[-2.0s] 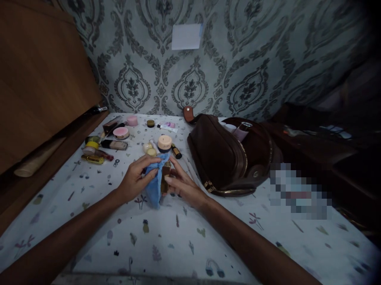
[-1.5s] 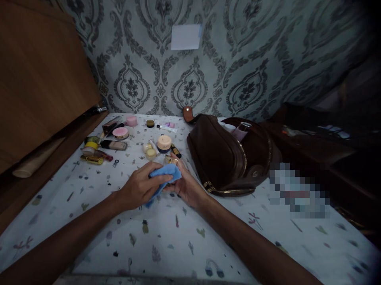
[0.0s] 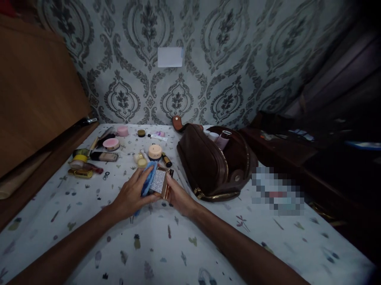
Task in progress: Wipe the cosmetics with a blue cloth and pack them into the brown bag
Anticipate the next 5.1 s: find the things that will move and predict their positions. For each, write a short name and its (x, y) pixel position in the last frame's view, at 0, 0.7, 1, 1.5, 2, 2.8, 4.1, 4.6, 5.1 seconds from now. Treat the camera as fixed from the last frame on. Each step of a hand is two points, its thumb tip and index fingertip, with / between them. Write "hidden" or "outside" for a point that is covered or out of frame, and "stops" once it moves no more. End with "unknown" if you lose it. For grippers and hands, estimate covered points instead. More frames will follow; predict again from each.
blue cloth: (148, 179) (146, 182) (146, 186) (145, 198) (141, 194) stops
glittery square perfume bottle: (160, 182) (162, 187) (168, 181) (188, 169) (231, 139) (230, 146) (227, 160) (231, 159) (236, 158)
left hand: (157, 193)/(154, 164) (148, 191)/(152, 171) (151, 186)/(153, 164) (157, 176)/(154, 177) (168, 174)/(171, 165) (227, 166)/(215, 169) (226, 167)/(212, 172) (225, 166)/(212, 172) (236, 163)/(225, 172)
right hand: (165, 171)/(152, 166) (160, 189)/(154, 172) (169, 179)/(162, 165) (190, 170)/(184, 152) (236, 143)/(232, 125) (239, 150)/(226, 144) (239, 161)/(233, 161) unknown

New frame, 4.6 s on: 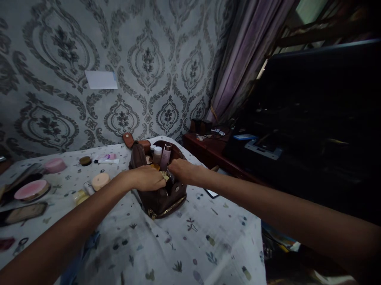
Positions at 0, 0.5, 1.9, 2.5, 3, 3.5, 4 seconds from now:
foundation bottle with black cap: (21, 214) (21, 214) (21, 214) (18, 212) (16, 219) (36, 221) (45, 222)
left hand: (163, 181)/(155, 189) (167, 178)/(163, 187) (83, 219)/(93, 208) (17, 223)/(30, 206) (9, 230)/(23, 217) (41, 227)/(41, 219) (28, 236)/(42, 223)

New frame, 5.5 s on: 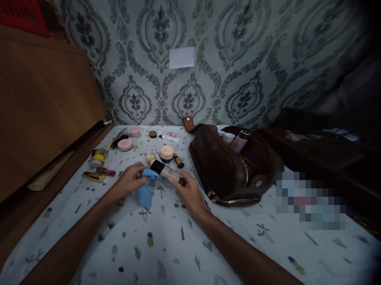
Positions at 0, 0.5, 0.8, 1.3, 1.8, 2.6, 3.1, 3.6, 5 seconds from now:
blue cloth: (146, 188) (148, 174) (147, 175) (145, 180) (155, 184) (150, 183) (149, 184) (153, 185) (155, 176)
foundation bottle with black cap: (167, 172) (161, 185) (158, 188) (155, 193) (166, 188) (163, 186) (164, 187) (165, 187) (166, 181)
left hand: (148, 178)/(147, 180) (155, 174)/(156, 169) (153, 172)/(153, 177) (145, 162)/(147, 171) (159, 177)/(164, 168) (156, 174)/(157, 170) (156, 174)/(155, 169) (158, 175)/(159, 173) (154, 180)/(163, 166)
right hand: (169, 176)/(170, 175) (160, 191)/(163, 185) (157, 194)/(159, 187) (154, 202)/(153, 184) (163, 180)/(161, 182) (160, 184)/(159, 190) (161, 185)/(159, 189) (161, 185)/(161, 191) (167, 183)/(166, 172)

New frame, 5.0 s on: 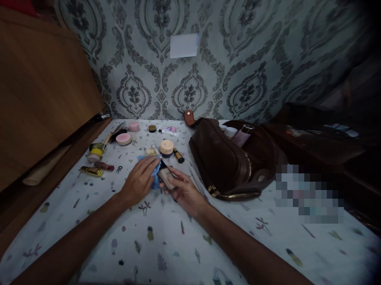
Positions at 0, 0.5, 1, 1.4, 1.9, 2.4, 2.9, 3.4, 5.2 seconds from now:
blue cloth: (155, 171) (157, 167) (156, 165) (158, 167) (158, 174) (154, 184) (157, 177) (176, 194) (172, 192)
foundation bottle with black cap: (167, 176) (171, 177) (172, 178) (172, 173) (171, 176) (170, 178) (170, 179) (174, 171) hidden
left hand: (154, 175)/(163, 160) (158, 181)/(171, 167) (156, 178)/(168, 164) (155, 177)/(166, 161) (157, 175)/(160, 156) (157, 171)/(160, 164) (152, 175)/(160, 157) (174, 201)/(188, 191) (167, 195)/(184, 186)
right hand: (167, 178)/(166, 167) (171, 171)/(171, 168) (171, 169)/(169, 171) (173, 167)/(170, 168) (171, 168)/(167, 173) (169, 171)/(166, 178) (169, 171)/(168, 171) (175, 164)/(173, 171) unknown

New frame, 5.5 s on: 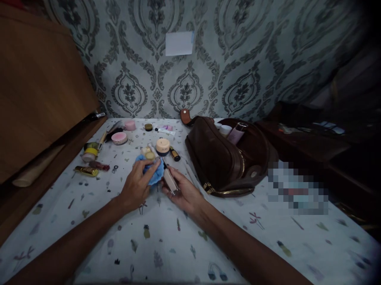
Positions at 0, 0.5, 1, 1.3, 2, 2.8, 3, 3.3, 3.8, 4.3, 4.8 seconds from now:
blue cloth: (155, 172) (157, 176) (168, 192) (152, 174) (145, 186) (162, 197) (157, 196) (155, 189) (201, 194) (261, 202) (251, 213)
foundation bottle with black cap: (170, 179) (171, 175) (170, 170) (168, 180) (160, 190) (172, 167) (171, 167) (179, 172) (238, 174) (308, 141) (270, 148)
left hand: (150, 177)/(163, 161) (154, 181)/(166, 164) (165, 194)/(180, 187) (148, 174)/(159, 158) (152, 167)/(151, 174) (171, 184)/(170, 176) (171, 184)/(166, 177) (169, 186)/(163, 177) unknown
right hand: (167, 166)/(166, 167) (168, 166)/(169, 166) (170, 164)/(167, 169) (166, 167)/(162, 171) (156, 179)/(153, 186) (173, 164)/(173, 159) (168, 168)/(169, 159) (173, 178)/(177, 164) (233, 183)/(232, 165) (299, 147)/(301, 134) (270, 161)/(260, 151)

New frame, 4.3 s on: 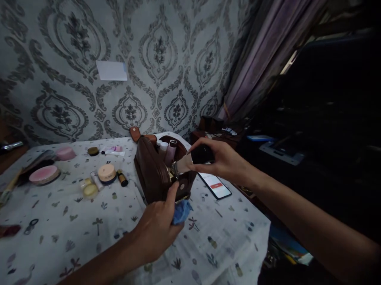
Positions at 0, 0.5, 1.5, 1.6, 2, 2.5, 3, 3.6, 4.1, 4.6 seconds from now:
blue cloth: (182, 212) (180, 223) (179, 225) (180, 226) (179, 226) (179, 227) (179, 228) (183, 169) stops
foundation bottle with black cap: (192, 160) (182, 164) (181, 172) (181, 172) (179, 173) (180, 173) hidden hidden hidden hidden
left hand: (179, 221)/(178, 184) (175, 229)/(185, 202) (173, 229)/(184, 201) (173, 231)/(184, 201) (172, 232)/(185, 200) (171, 234)/(184, 201) (167, 239)/(184, 201) (176, 167)/(177, 167) (186, 176)/(180, 171) (181, 177)/(181, 166)
right hand: (187, 166)/(190, 154) (183, 175)/(176, 168) (186, 180)/(176, 169) (182, 181)/(178, 169) (184, 174)/(178, 171) (185, 168)/(181, 174) (188, 170)/(178, 174) (190, 177)/(180, 173) (192, 186)/(194, 162) (191, 186)/(195, 164)

